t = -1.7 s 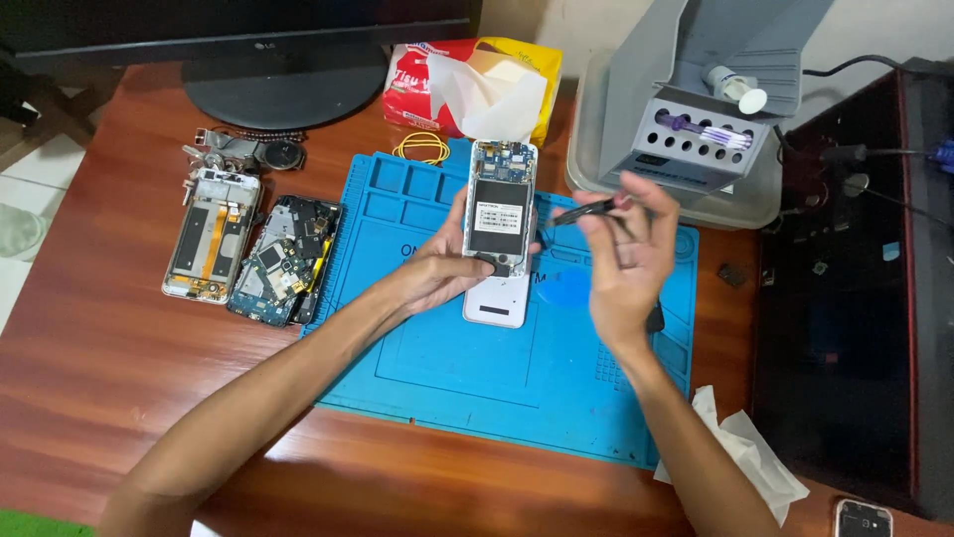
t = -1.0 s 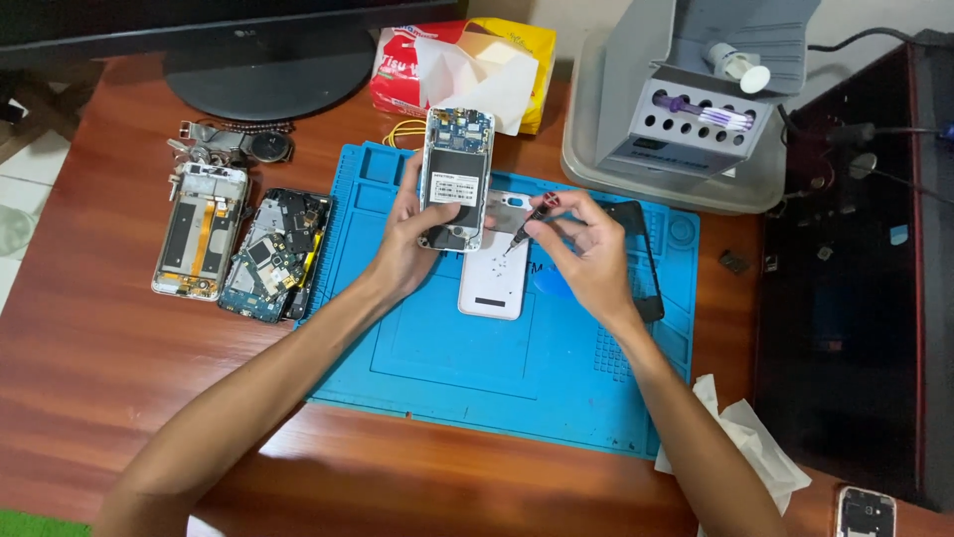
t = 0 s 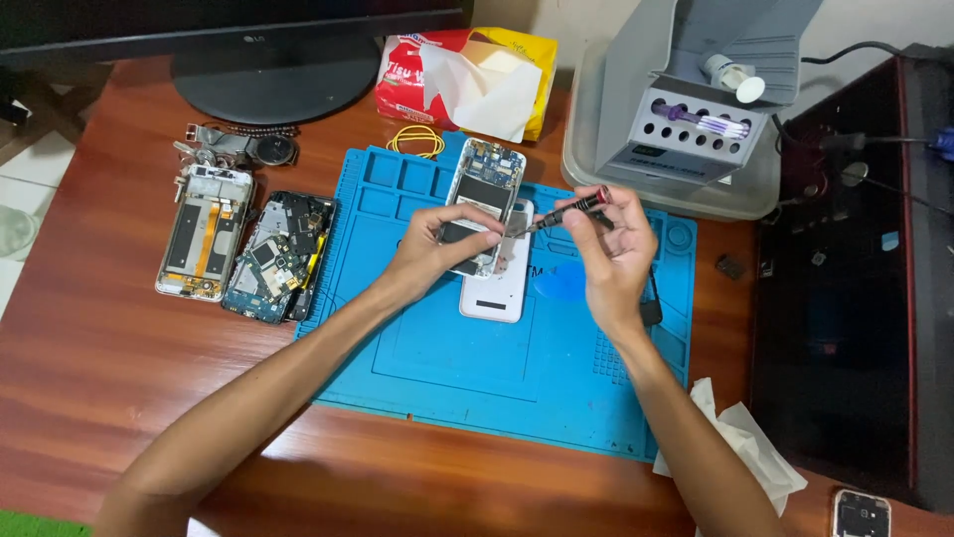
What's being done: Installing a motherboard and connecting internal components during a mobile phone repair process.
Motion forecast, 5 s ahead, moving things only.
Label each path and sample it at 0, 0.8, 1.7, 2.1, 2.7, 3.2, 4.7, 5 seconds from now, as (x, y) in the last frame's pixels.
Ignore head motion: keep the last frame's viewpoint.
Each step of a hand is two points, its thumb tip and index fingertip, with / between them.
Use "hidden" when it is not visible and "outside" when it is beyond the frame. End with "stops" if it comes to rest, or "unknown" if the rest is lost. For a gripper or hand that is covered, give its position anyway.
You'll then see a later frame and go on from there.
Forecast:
opened white phone with blue motherboard: (481, 206) (487, 211) (485, 208) (484, 211) (481, 187) (481, 185) (489, 193) (487, 191)
black precision screwdriver with red cap: (565, 212) (569, 213) (579, 215) (578, 224) (580, 229) (559, 225) (591, 257) (603, 247)
left hand: (502, 238)/(502, 223) (501, 244)/(505, 234) (501, 233)/(499, 227) (503, 233)/(503, 227) (487, 225)/(477, 156) (493, 255)/(483, 155) (497, 262)/(491, 166) (491, 261)/(487, 165)
right hand: (571, 208)/(580, 188) (557, 217)/(571, 197) (554, 225)/(562, 205) (547, 228)/(563, 214) (546, 245)/(567, 227) (546, 243)/(565, 230) (524, 257)/(558, 237) (536, 242)/(564, 226)

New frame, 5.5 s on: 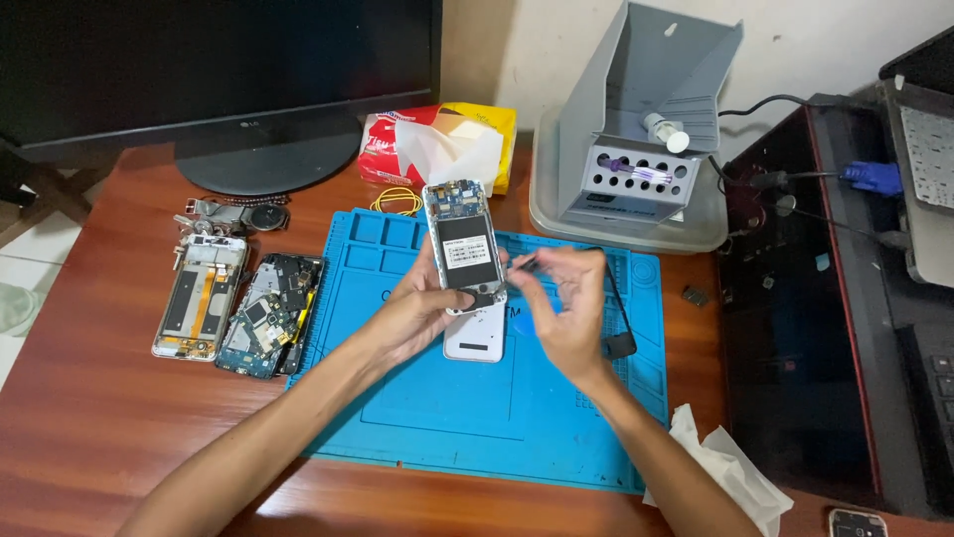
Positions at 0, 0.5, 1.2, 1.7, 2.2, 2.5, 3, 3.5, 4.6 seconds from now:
opened white phone with blue motherboard: (462, 245) (456, 236) (499, 229) (520, 292) (499, 295) (489, 304) (515, 268) (503, 281) (501, 295)
black precision screwdriver with red cap: (523, 267) (535, 307) (536, 299) (536, 299) (536, 299) (536, 299) (536, 299) hidden hidden
left hand: (474, 305)/(464, 218) (415, 217)/(471, 215) (479, 220)/(498, 185) (525, 282)/(549, 255) (513, 284)/(543, 264) (513, 283)/(538, 281) (493, 236)/(488, 223) (490, 238)/(488, 235) (490, 247)/(497, 223)
right hand: (518, 271)/(545, 250) (532, 307)/(525, 279) (571, 270)/(576, 249) (557, 265)/(561, 214) (540, 280)/(536, 227) (531, 276)/(525, 234) (542, 261)/(544, 220) (525, 276)/(524, 232) (529, 284)/(522, 243)

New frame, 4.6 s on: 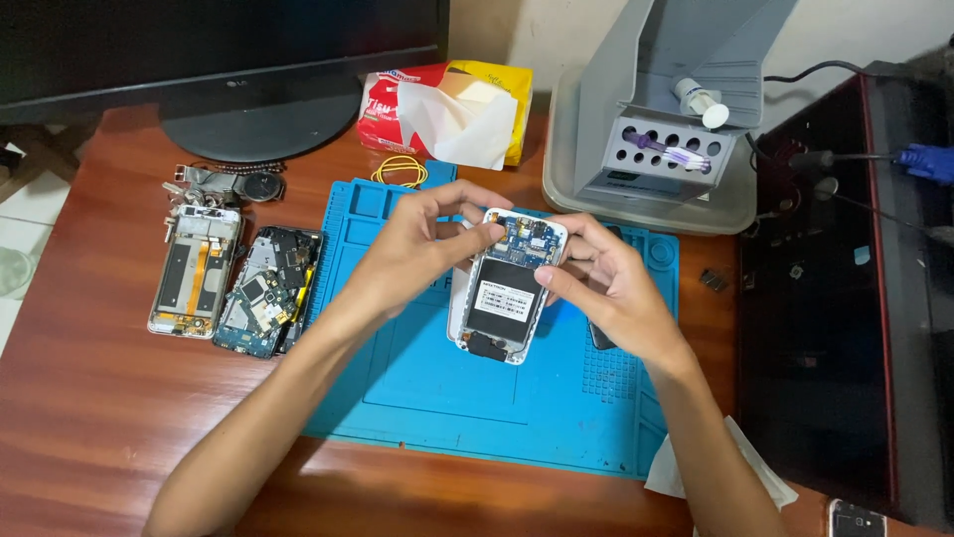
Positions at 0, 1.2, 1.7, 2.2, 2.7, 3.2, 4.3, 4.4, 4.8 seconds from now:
opened white phone with blue motherboard: (510, 286) (512, 287) (510, 286) (509, 288) (524, 294) (533, 290) stops
left hand: (500, 235)/(509, 208) (498, 236)/(505, 211) (492, 231)/(498, 210) (493, 239)/(493, 219) (510, 250)/(509, 231) (512, 242)/(523, 219) (513, 261)/(522, 225) stops
right hand: (541, 275)/(534, 230) (541, 266)/(533, 219) (537, 263)/(530, 220) (532, 264)/(524, 225) (525, 253)/(531, 238) (537, 242)/(540, 234) stops

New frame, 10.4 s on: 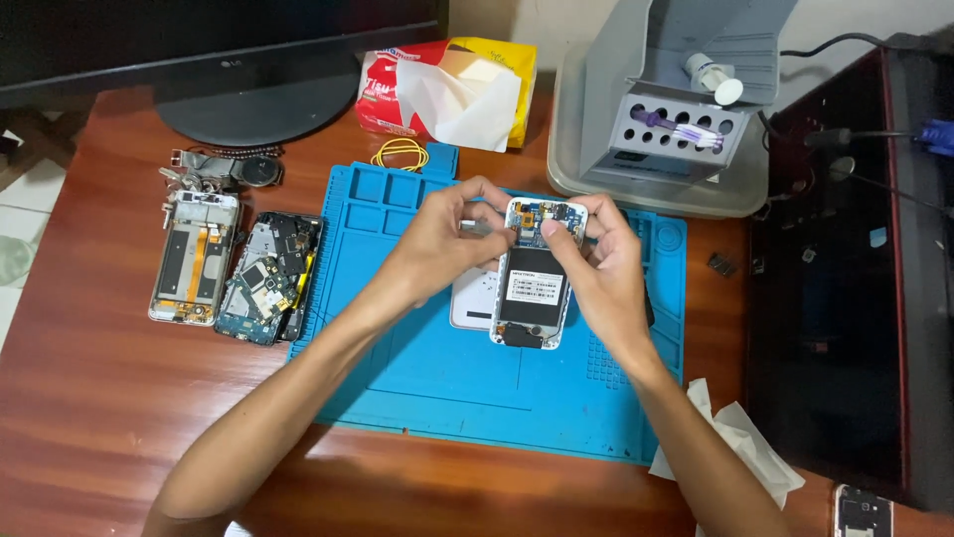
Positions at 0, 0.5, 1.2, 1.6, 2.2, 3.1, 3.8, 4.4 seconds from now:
opened white phone with blue motherboard: (537, 273) (537, 270) (530, 263) (534, 261) (550, 269) (546, 263) (532, 235) (543, 234)
left hand: (509, 247)/(519, 213) (514, 232)/(523, 209) (507, 225)/(517, 208) (510, 227)/(519, 207) (522, 236)/(530, 217) (522, 231)/(533, 213) (494, 199)/(503, 180) (510, 207)/(514, 193)
right hand: (547, 226)/(548, 212) (549, 223)/(550, 211) (585, 206)/(555, 203) (549, 228)/(549, 199) (535, 238)/(564, 204) (535, 239)/(559, 202) (575, 222)/(576, 209) (576, 216)/(578, 203)

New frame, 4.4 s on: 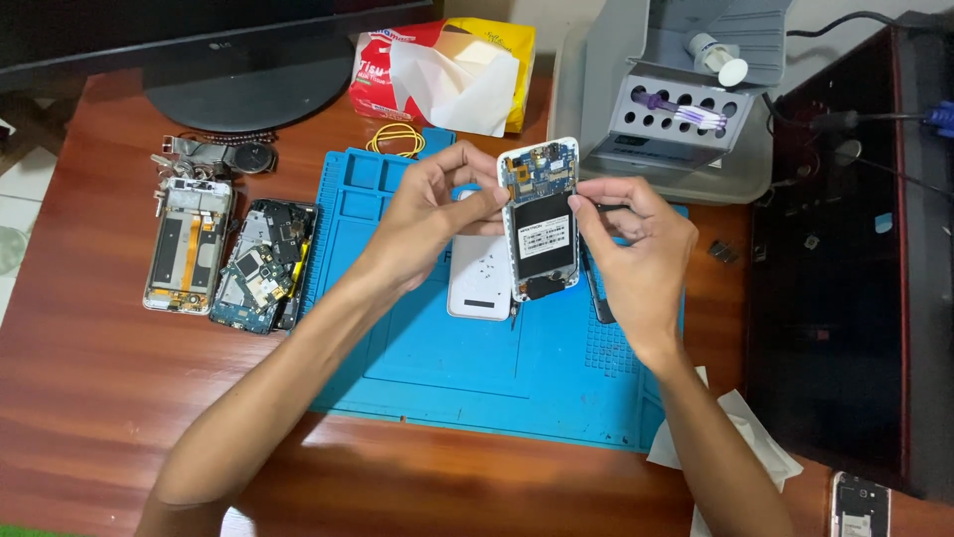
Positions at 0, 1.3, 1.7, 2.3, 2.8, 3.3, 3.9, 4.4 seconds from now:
opened white phone with blue motherboard: (541, 219) (516, 244) (487, 228) (494, 214) (496, 211) (508, 237) (515, 229) (478, 206)
black plastic phone midframe: (613, 272) (613, 272) (613, 272) (606, 258) (593, 258) (521, 243) (510, 235) (469, 211)
left hand: (507, 192)/(511, 177) (524, 191)/(519, 208) (499, 184)/(501, 177) (478, 155)/(500, 154) (455, 148)/(519, 161) (483, 171)/(530, 167) (499, 179)/(518, 168) (458, 148)/(508, 162)
right hand: (575, 201)/(577, 187) (555, 205)/(548, 213) (594, 246)/(626, 220) (590, 277)/(621, 216) (579, 273)/(610, 209) (505, 255)/(553, 206) (497, 251)/(539, 208) (493, 277)/(491, 248)

